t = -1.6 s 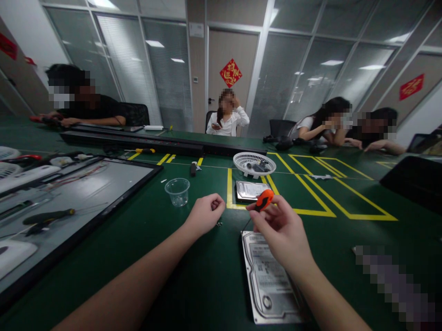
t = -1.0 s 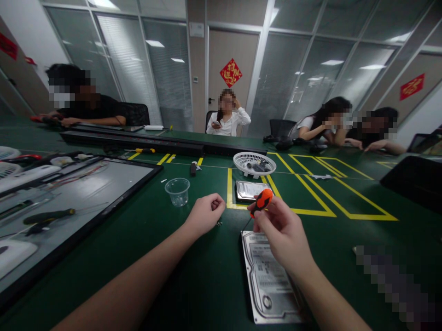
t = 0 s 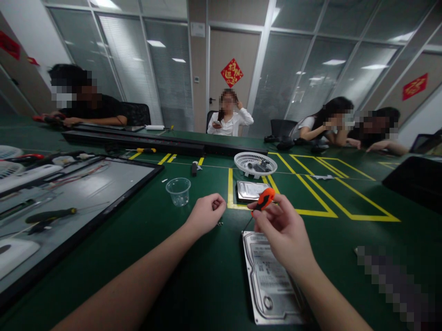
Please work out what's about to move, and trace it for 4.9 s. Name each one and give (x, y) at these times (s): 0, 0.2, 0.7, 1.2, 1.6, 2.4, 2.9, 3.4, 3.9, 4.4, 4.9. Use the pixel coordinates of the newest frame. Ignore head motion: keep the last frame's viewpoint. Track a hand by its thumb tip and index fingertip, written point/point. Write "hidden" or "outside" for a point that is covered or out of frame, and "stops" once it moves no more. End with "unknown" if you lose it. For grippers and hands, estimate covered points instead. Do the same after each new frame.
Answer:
right hand: (255, 211)/(258, 201) (253, 212)/(255, 204) (253, 214)/(254, 207) (254, 212)/(254, 205) (254, 211)/(255, 202) (251, 212)/(255, 206) (250, 213)/(255, 206) (252, 213)/(254, 206) (250, 213)/(257, 209) (250, 213)/(258, 213) (251, 213)/(253, 208)

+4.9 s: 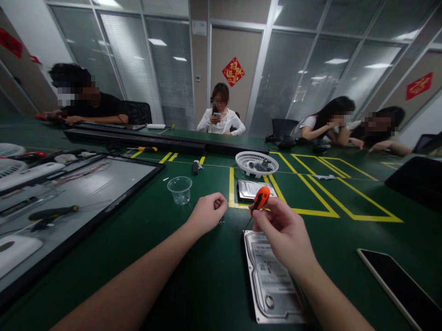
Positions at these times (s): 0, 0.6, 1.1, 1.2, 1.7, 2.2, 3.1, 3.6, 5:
right hand: (253, 212)/(255, 208) (252, 213)/(257, 209) (253, 212)/(259, 209) (252, 212)/(262, 211) (252, 212)/(260, 210) (252, 214)/(259, 211) (257, 210)/(258, 200) (257, 210)/(260, 201) (253, 212)/(263, 210)

